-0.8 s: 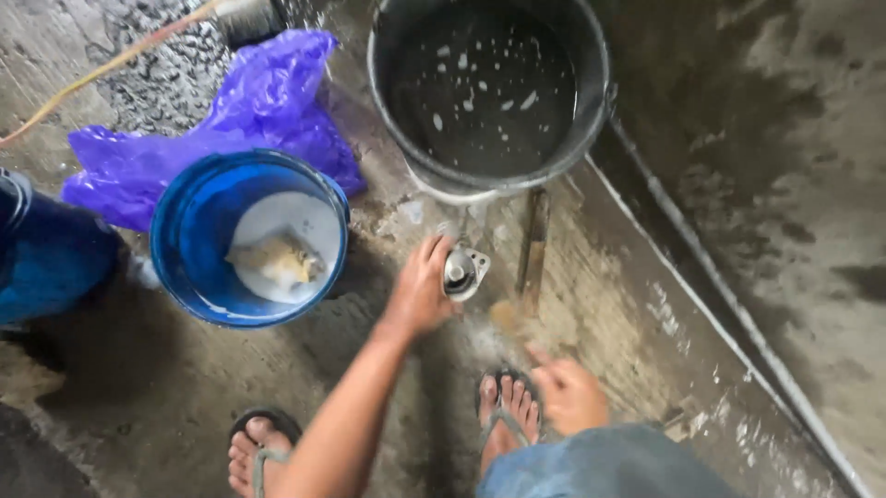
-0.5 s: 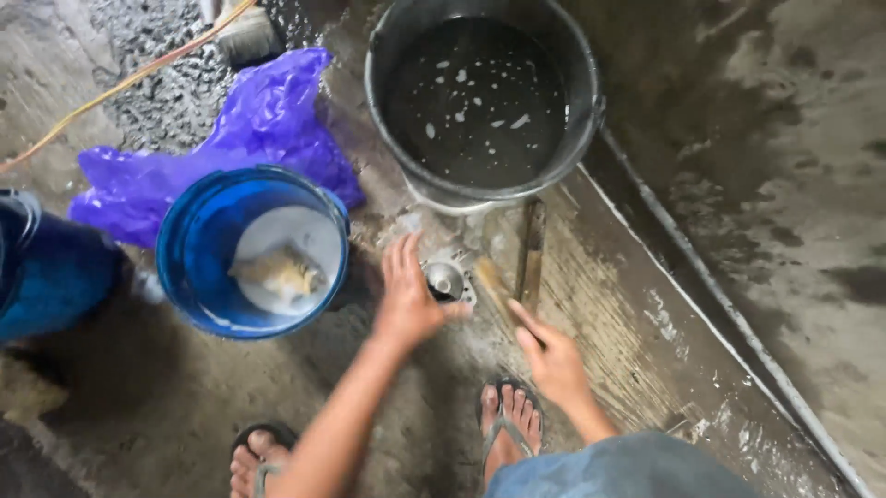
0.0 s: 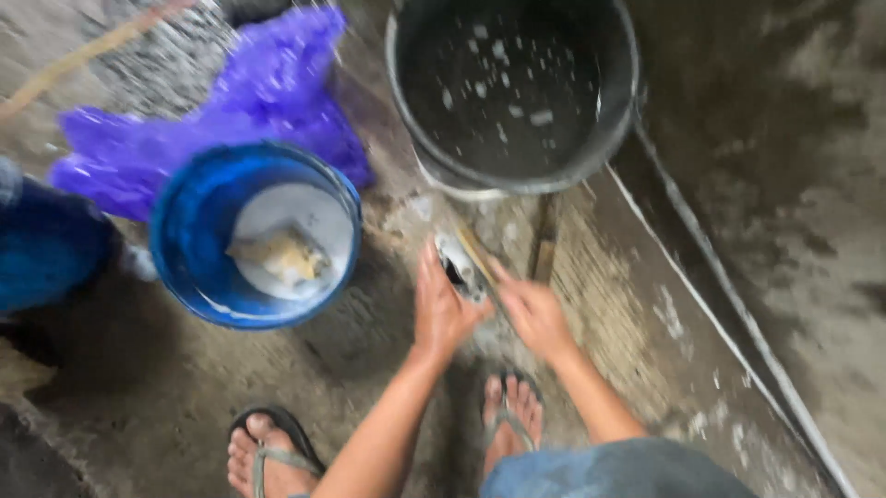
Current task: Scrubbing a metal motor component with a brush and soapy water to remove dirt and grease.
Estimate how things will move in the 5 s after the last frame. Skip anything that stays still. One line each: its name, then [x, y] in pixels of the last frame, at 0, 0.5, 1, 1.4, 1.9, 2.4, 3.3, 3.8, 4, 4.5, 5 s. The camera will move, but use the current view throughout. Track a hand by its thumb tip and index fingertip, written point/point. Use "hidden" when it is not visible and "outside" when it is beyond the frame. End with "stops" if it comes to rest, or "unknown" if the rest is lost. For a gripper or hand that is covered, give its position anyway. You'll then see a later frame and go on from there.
silver metal motor housing: [460, 270] [458, 269] [460, 272] [463, 266] [458, 268] [459, 271] [459, 282] [435, 261] [425, 253] [428, 241] [441, 243]
light wooden-handled scrub brush: [480, 263] [475, 252] [486, 277] [481, 245] [500, 289] [464, 242] [456, 248] [553, 298] stops
left hand: [489, 301]/[431, 239] [484, 308]/[430, 240] [484, 311]/[435, 244] [484, 313]/[436, 239] [477, 302]/[442, 244] [473, 306]/[442, 243] [472, 307]/[440, 248] [454, 297]/[425, 233] [441, 289]/[420, 223] [438, 230]/[416, 205] [450, 235]/[424, 208]
right hand: [495, 287]/[488, 277] [501, 281]/[484, 253] [510, 317]/[499, 289] [496, 276]/[489, 253] [521, 322]/[511, 299] [484, 271]/[473, 253] [472, 299]/[476, 288] [545, 225]/[544, 212] [491, 94]/[488, 92] [454, 152]/[443, 198] [502, 87]/[505, 94]

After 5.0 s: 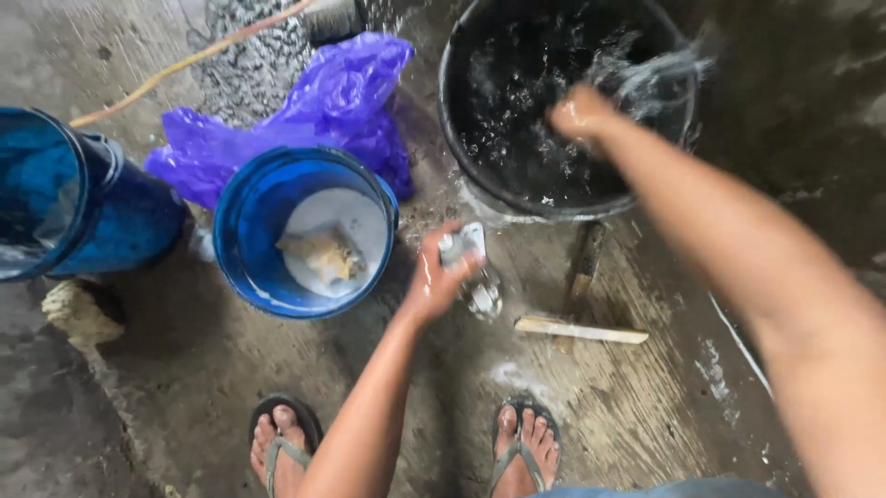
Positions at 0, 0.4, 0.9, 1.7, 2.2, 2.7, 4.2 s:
silver metal motor housing: [468, 260] [477, 284] [469, 286] [465, 279] [492, 260] [473, 256] [464, 246]
left hand: [477, 253]/[456, 224] [492, 314]/[466, 254] [465, 267]/[453, 262] [437, 233]/[468, 258] [469, 239]/[463, 233] [454, 250]/[440, 223] [465, 250]/[446, 225]
right hand: [547, 116]/[550, 123] [489, 217]/[478, 252] [514, 116]/[521, 135] [542, 107]/[549, 121] [485, 151]/[482, 168] [508, 134]/[483, 178] [496, 127]/[479, 171]

